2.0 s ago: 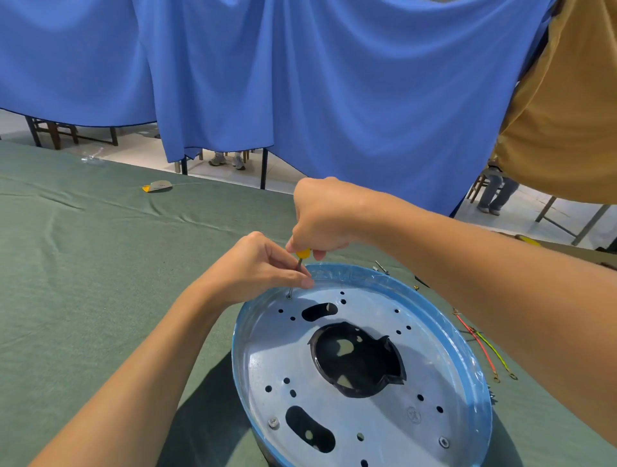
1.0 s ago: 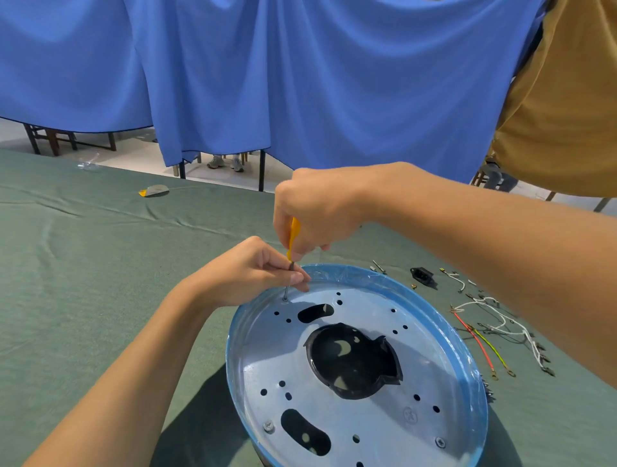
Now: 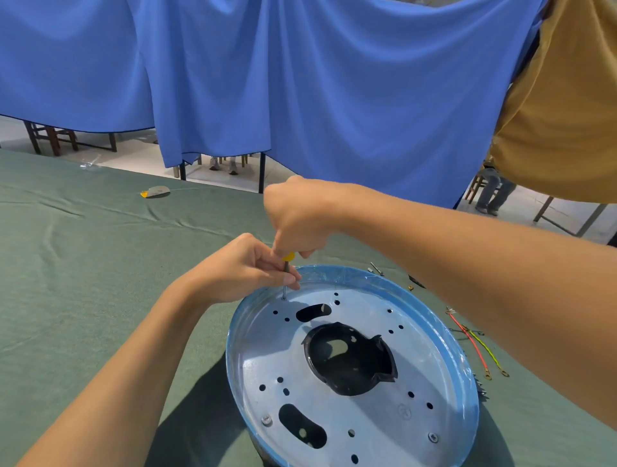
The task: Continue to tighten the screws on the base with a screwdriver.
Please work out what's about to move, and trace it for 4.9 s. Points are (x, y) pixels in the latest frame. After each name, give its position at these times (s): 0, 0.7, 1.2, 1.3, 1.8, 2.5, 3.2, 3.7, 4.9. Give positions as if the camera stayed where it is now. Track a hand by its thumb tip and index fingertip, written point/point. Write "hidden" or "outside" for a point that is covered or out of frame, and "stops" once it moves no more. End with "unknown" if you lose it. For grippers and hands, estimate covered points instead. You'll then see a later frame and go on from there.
round blue and black appliance base: (352, 371) (352, 371) (352, 371) (352, 371) (353, 371) (356, 371) (352, 371) (347, 368) (323, 305)
yellow-handled screwdriver: (288, 257) (287, 261) (289, 258) (291, 257) (291, 258) (294, 252) (367, 250) (457, 278) (474, 296)
left hand: (292, 282)/(300, 282) (290, 282)/(300, 276) (277, 275)/(283, 270) (272, 271)/(280, 263) (286, 284)/(278, 316) (283, 280)/(275, 307) (285, 294)/(279, 305) (294, 276)/(299, 300) (266, 243)/(265, 265)
right hand: (283, 244)/(295, 246) (283, 243)/(289, 250) (277, 241)/(288, 243) (283, 237)/(294, 245) (296, 258)/(304, 248) (295, 260)/(319, 243) (357, 256)/(386, 263) (444, 275)/(442, 284) (479, 294)/(465, 318)

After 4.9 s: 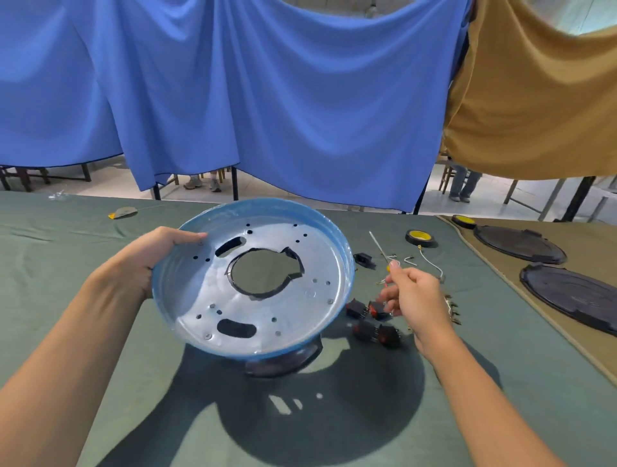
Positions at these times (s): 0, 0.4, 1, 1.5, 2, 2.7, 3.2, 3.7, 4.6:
round blue and black appliance base: (254, 282) (268, 246) (255, 212) (237, 269) (230, 275) (230, 280) (208, 275) (204, 274) (225, 279)
yellow-handled screwdriver: (389, 264) (385, 265) (387, 264) (363, 273) (349, 279) (365, 288) stops
small silver nut: hidden hidden (320, 258) (320, 258) (320, 258) (320, 258) (313, 256) (305, 253) (279, 263)
left hand: (208, 240)/(209, 258) (201, 212)/(205, 204) (244, 227)/(262, 183) (247, 275)/(277, 254) (262, 316)/(267, 296) (294, 258)/(283, 230) (274, 271)/(276, 236) (278, 251)/(251, 260) (290, 275)/(277, 269)
right hand: (392, 262)/(385, 283) (384, 266)/(379, 286) (377, 270)/(372, 290) (353, 275)/(364, 284) (348, 287)/(363, 289) (325, 255)/(323, 256) (326, 262)/(324, 268) (311, 254)/(303, 252) (282, 263)/(273, 249)

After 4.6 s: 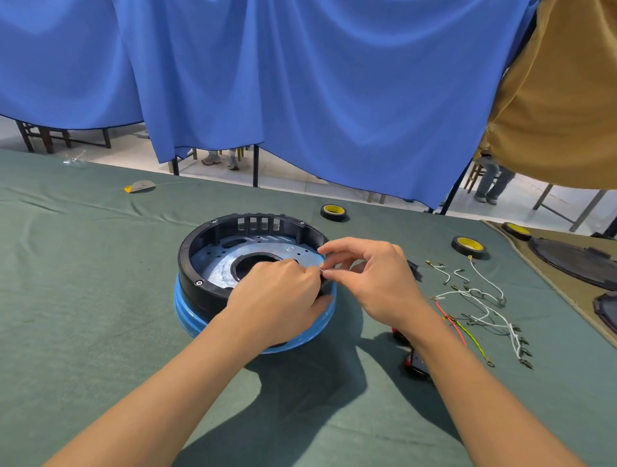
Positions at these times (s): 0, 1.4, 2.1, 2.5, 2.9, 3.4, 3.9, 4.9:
round blue and black appliance base: (254, 281) (254, 281) (254, 282) (255, 284) (260, 286) (264, 274) (346, 198) (361, 362)
long silver screw: (363, 258) (363, 258) (358, 266) (341, 283) (347, 277) (364, 260) (438, 227) (336, 258)
left hand: (333, 286)/(315, 275) (299, 312)/(307, 301) (302, 324)/(303, 290) (299, 324)/(307, 307) (315, 325)/(313, 302) (304, 329)/(300, 262) (391, 216)/(336, 157) (296, 265)/(293, 301)
right hand: (325, 270)/(316, 252) (377, 259)/(368, 257) (374, 262)/(365, 251) (340, 297)/(343, 280) (344, 295)/(350, 279) (359, 280)/(363, 265) (437, 242)/(444, 228) (358, 250)/(343, 239)

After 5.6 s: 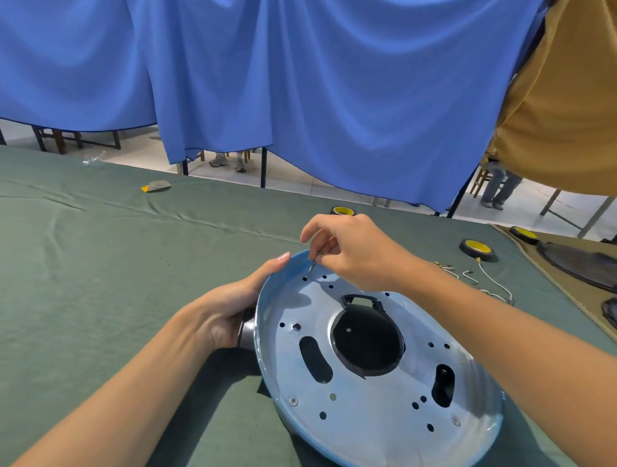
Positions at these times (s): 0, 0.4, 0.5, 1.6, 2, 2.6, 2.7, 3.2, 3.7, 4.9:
long silver screw: (312, 265) (305, 273) (304, 272) (303, 278) (303, 278) hidden hidden hidden (303, 279) hidden
left hand: (299, 267)/(311, 301) (292, 262)/(307, 304) (291, 258)/(307, 303) (292, 259)/(305, 305) (294, 259)/(306, 303) (293, 259)/(305, 305) (294, 258)/(305, 303) (292, 260)/(307, 305) (295, 268)/(308, 301) (294, 293)/(302, 308)
right hand: (323, 252)/(303, 245) (309, 256)/(289, 246) (307, 262)/(285, 251) (310, 269)/(290, 255) (304, 266)/(287, 250) (299, 270)/(289, 248) (296, 271)/(297, 256) (293, 275)/(306, 276) (303, 269)/(301, 275) (315, 267)/(313, 279)

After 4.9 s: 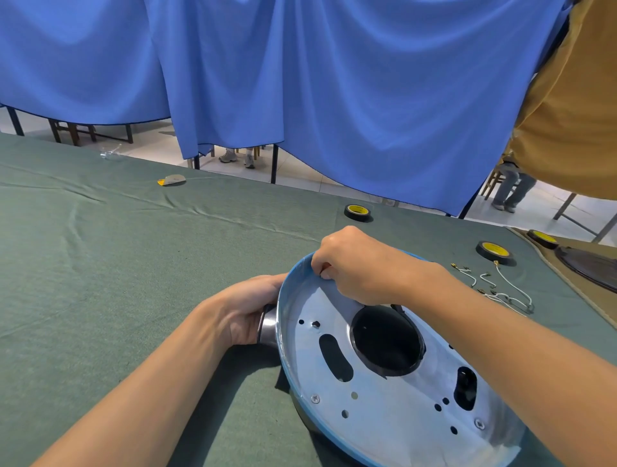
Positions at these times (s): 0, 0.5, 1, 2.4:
left hand: (313, 290)/(320, 306) (318, 285)/(323, 303) (321, 290)/(322, 305) (318, 257)/(322, 301)
right hand: (334, 265)/(332, 277) (316, 263)/(328, 270) (324, 266)/(320, 272) (315, 265)/(323, 271)

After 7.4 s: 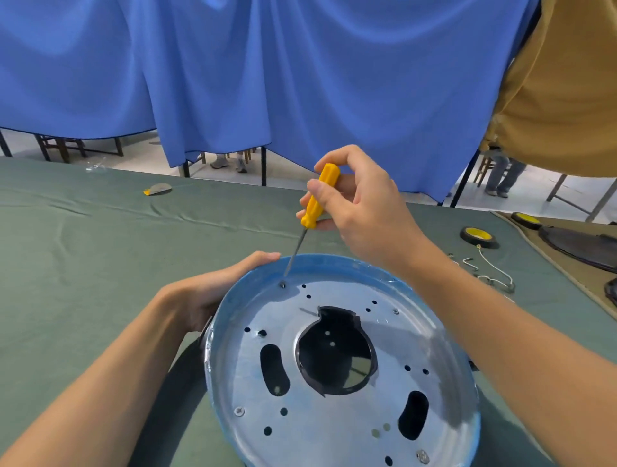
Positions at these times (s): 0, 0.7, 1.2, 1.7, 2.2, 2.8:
yellow-handled screwdriver: (312, 212) (297, 225) (295, 224) (294, 229) (299, 237) (291, 233)
left hand: (271, 256)/(280, 274) (282, 259)/(293, 292) (285, 261)/(290, 296) (284, 261)/(296, 287) (285, 261)/(299, 289) (281, 259)/(294, 293)
right hand: (312, 182)/(318, 179) (292, 199)/(293, 193) (290, 198)/(292, 191) (273, 195)/(298, 203) (273, 213)/(293, 212) (270, 217)/(288, 207)

